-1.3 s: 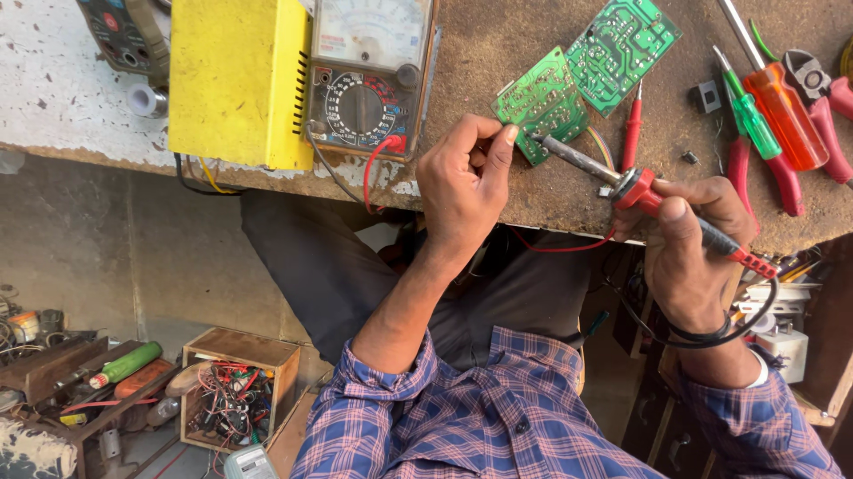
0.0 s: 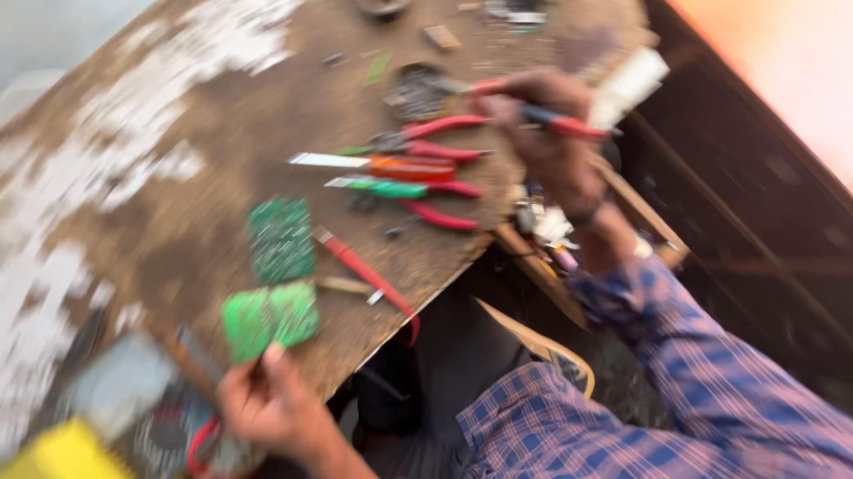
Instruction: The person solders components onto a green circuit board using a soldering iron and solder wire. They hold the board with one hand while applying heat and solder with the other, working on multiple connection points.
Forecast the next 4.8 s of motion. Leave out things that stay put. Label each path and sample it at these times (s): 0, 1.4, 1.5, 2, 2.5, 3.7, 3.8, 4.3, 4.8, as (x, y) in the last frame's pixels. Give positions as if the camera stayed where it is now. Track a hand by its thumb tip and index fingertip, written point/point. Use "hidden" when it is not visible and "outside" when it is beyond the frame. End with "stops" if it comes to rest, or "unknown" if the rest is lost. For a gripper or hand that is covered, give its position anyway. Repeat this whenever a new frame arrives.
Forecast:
red and black soldering iron: (504, 98) (361, 354) (357, 356) (353, 350) stops
light green circuit board: (271, 319) (238, 368) (238, 368) (232, 368) (230, 370) (233, 372) (232, 373) (226, 373) (223, 371)
left hand: (274, 349)/(261, 357) (236, 396)/(236, 404) (237, 396)/(238, 405) stops
right hand: (491, 93)/(494, 92) (379, 364)/(367, 350) (374, 364)/(365, 349) (369, 361)/(362, 346) (364, 364)/(361, 345) (366, 365)/(363, 342) (365, 363)/(362, 339) stops

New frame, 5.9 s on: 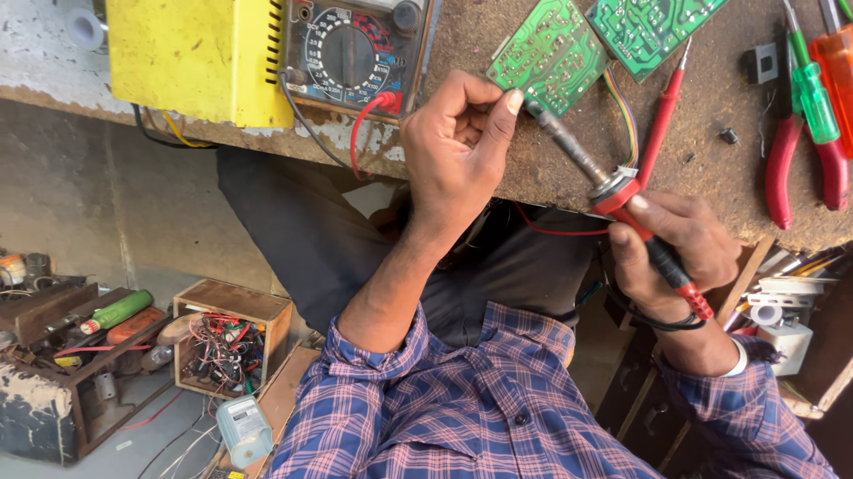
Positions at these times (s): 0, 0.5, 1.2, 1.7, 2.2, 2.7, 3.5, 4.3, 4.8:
red and black soldering iron: (616, 194) (619, 190) (605, 190) (606, 183) (603, 188) (681, 216) outside outside outside
light green circuit board: (548, 59) (549, 59) (537, 51) (538, 50) (538, 53) (549, 48) (566, 52) (562, 68) (576, 50)
left hand: (518, 97)/(502, 107) (517, 96)/(502, 108) (511, 95)/(496, 107) (511, 92)/(495, 106) (508, 96)/(493, 111) (549, 92)/(527, 104) (570, 118)/(550, 126) (566, 151)/(536, 159) (561, 112)/(554, 82)
right hand: (613, 220)/(639, 203) (618, 217)/(645, 200) (595, 218)/(625, 206) (599, 213)/(629, 198) (598, 217)/(627, 203) (646, 238)/(675, 215) outside outside outside

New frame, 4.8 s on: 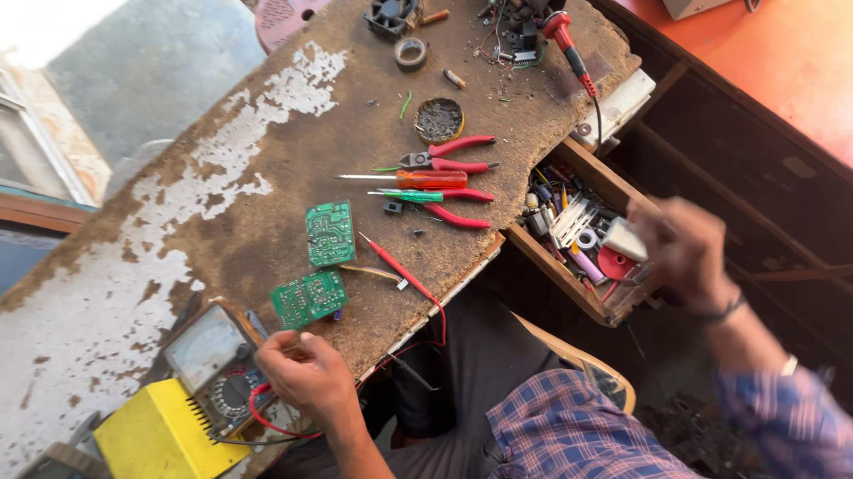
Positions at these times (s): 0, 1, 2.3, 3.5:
light green circuit board: (308, 298) (308, 298) (380, 173) (429, 124)
darker green circuit board: (331, 233) (331, 233) (359, 152) (425, 75)
analog multimeter: (220, 366) (118, 453) outside (36, 477)
yellow metal box: (163, 436) outside outside outside
dark digital multimeter: (73, 460) outside hidden hidden
red test probe: (399, 269) (399, 269) (415, 213) (449, 230)
orange-handled screwdriver: (428, 180) (428, 180) (428, 180) (469, 129)
red-handled wire cutters: (440, 156) (440, 156) (440, 156) (494, 129)
small round tin: (439, 120) (439, 120) (439, 120) (477, 81)
left hand: (310, 336)/(291, 334) (197, 397)/(157, 403) (127, 435)/(111, 440) (121, 424)/(108, 436)
right hand: (634, 214)/(634, 205) (598, 291)/(583, 280) (320, 264)/(304, 218) (428, 211)/(397, 185)

